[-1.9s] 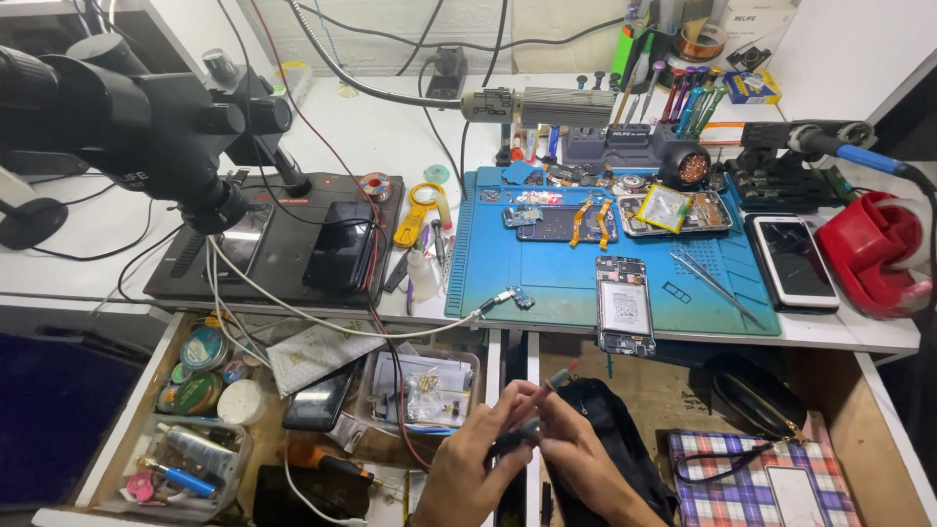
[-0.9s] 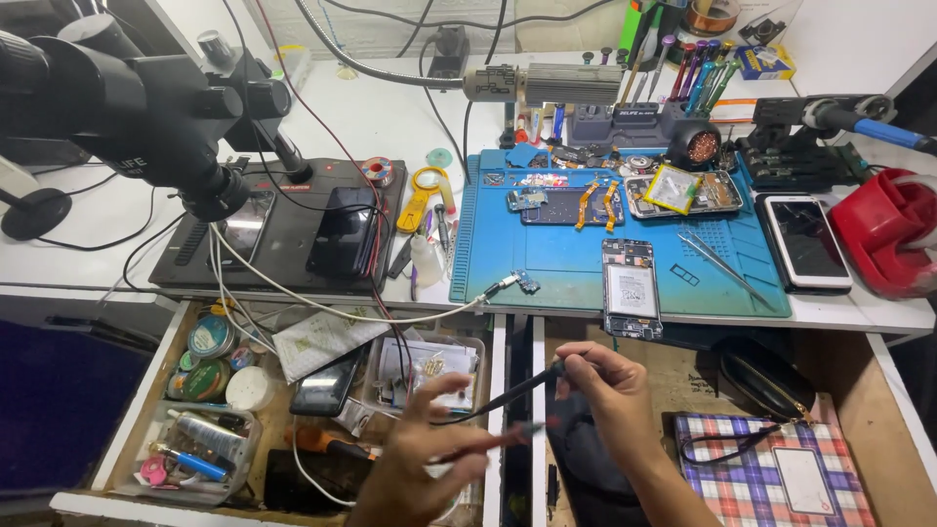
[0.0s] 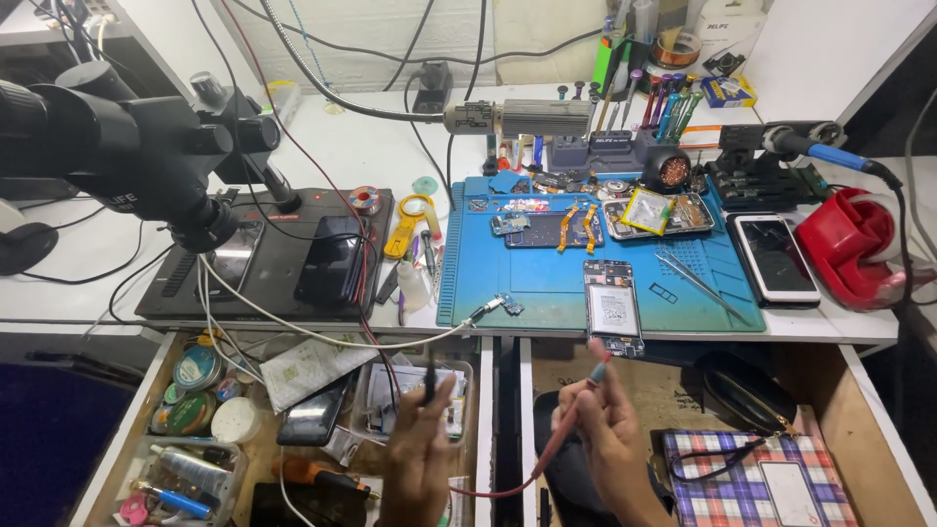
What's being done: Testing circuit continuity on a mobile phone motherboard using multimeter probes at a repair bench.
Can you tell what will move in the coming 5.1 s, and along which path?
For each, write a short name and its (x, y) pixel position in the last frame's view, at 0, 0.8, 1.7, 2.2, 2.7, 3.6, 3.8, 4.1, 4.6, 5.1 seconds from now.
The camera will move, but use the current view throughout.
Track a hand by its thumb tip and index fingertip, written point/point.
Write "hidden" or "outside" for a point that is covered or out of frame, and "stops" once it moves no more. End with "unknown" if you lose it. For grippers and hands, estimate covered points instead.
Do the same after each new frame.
red multimeter probe: (575, 408) (560, 399) (522, 356) (521, 352) (522, 353) (550, 367) (547, 371) (549, 379) (543, 360) (541, 347)
black multimeter probe: (430, 386) (381, 393) (448, 316) (461, 319) (463, 321) (466, 319) (465, 319) stops
left hand: (443, 426)/(453, 379) (402, 421)/(386, 383) (463, 308)/(472, 302) (471, 313)/(478, 310) (479, 314)/(481, 308) (487, 310)/(480, 311) (487, 310)/(480, 310) stops
right hand: (587, 395)/(595, 343) (570, 417)/(550, 400) (514, 346)/(515, 343) (510, 347)/(511, 341) (512, 348)/(511, 342) (531, 357)/(532, 328) (521, 365)/(524, 327) (531, 367)/(523, 332) (529, 343)/(533, 334) (532, 339)/(528, 330)

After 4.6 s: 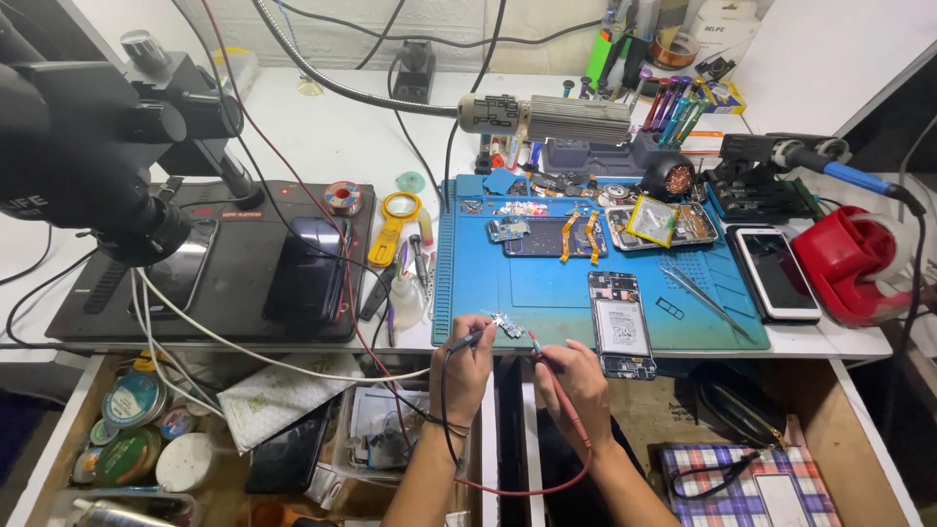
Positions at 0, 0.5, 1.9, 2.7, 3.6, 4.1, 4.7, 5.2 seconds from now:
red multimeter probe: (555, 385) (552, 370) (550, 358) (544, 366) (549, 387) (547, 383) (544, 372) (546, 372)
left hand: (493, 329)/(483, 327) (491, 327)/(483, 321) (489, 324)/(476, 328) (487, 324)/(476, 338) (489, 344)/(479, 363) (488, 334)/(477, 350) (487, 337)/(479, 358) (486, 323)/(478, 332)
right hand: (540, 366)/(543, 355) (542, 361)/(536, 351) (542, 351)/(537, 344) (547, 376)/(544, 353) (550, 402)/(551, 374) (547, 403)/(550, 371) (547, 388)/(546, 360) (548, 388)/(549, 359)

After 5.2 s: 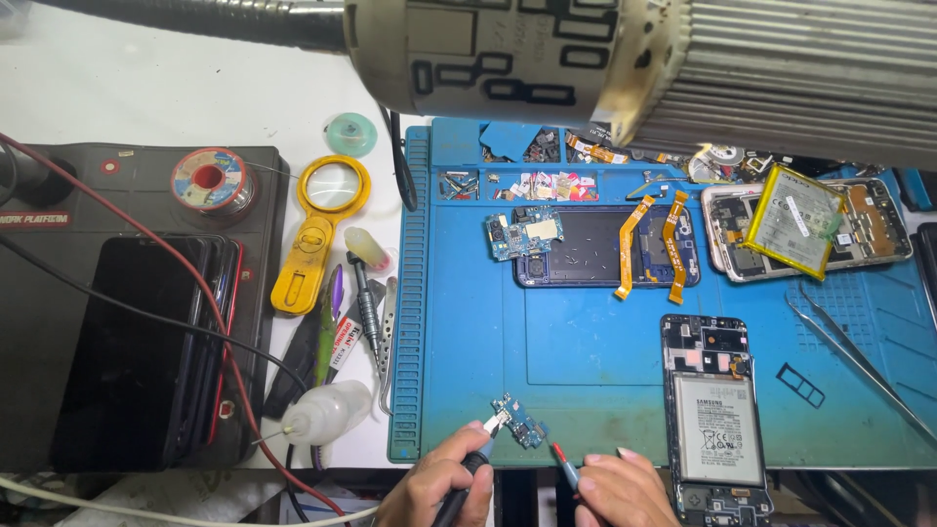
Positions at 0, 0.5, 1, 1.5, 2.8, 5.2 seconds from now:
red multimeter probe: (578, 487) (576, 487) (582, 486) (556, 396) outside (587, 429)
black multimeter probe: (461, 482) (461, 481) (454, 489) (432, 470) (438, 499) (448, 490)
left hand: (484, 462)/(469, 478) (484, 461)/(469, 476) (481, 455)/(466, 468) (475, 434)/(462, 429) (498, 475)/(486, 463) (492, 467)/(478, 463)
right hand: (580, 506)/(587, 477) (580, 504)/(585, 475) (583, 494)/(574, 470) (559, 401)/(552, 379) outside/(591, 519) (610, 455)/(595, 430)

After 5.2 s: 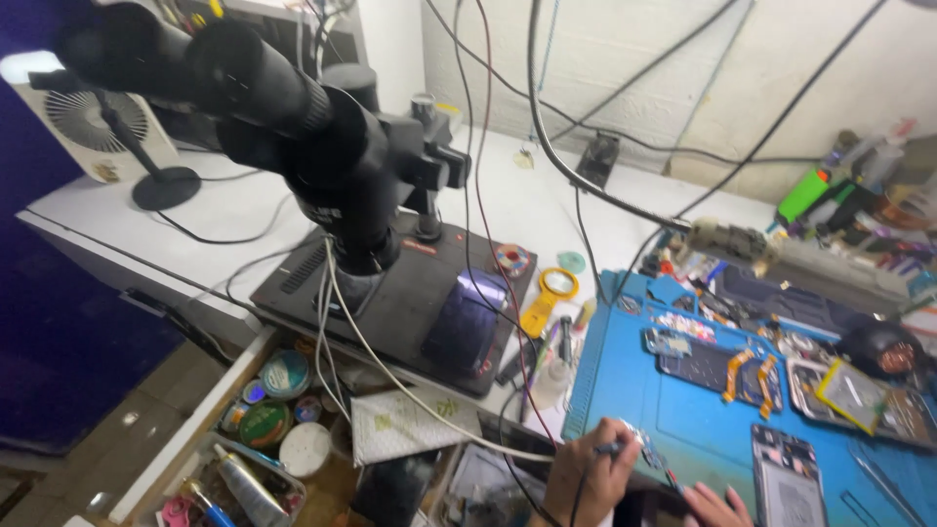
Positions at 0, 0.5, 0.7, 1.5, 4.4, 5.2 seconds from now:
red multimeter probe: (681, 490) outside outside outside (700, 466) (731, 514)
right hand: (696, 520)/(689, 490) (699, 516)/(694, 491) (701, 518)/(694, 491) (696, 502)/(690, 481) (678, 496)/(668, 469) (713, 492)/(715, 474)

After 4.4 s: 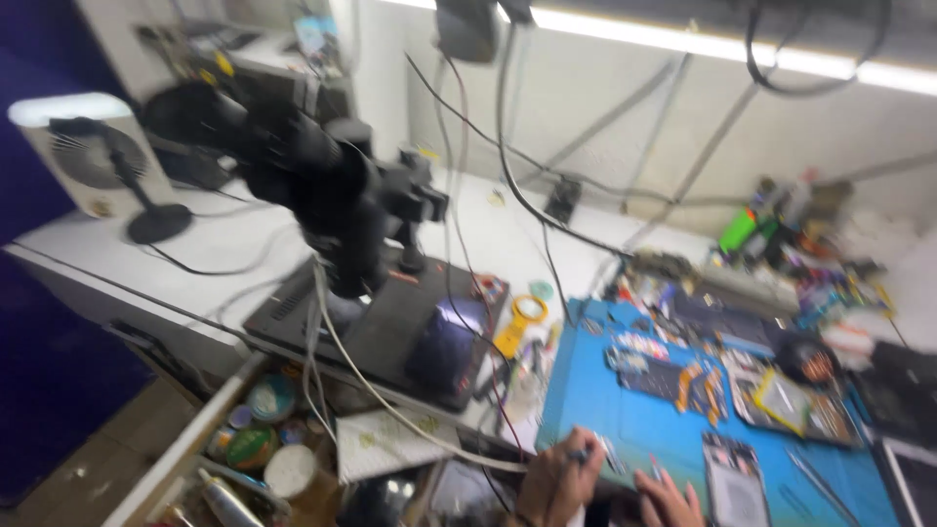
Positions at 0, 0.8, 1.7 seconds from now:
red multimeter probe: (662, 480) (688, 519) (685, 505)
right hand: (644, 510)/(634, 485) (672, 499)/(673, 483) (669, 491)/(663, 484)

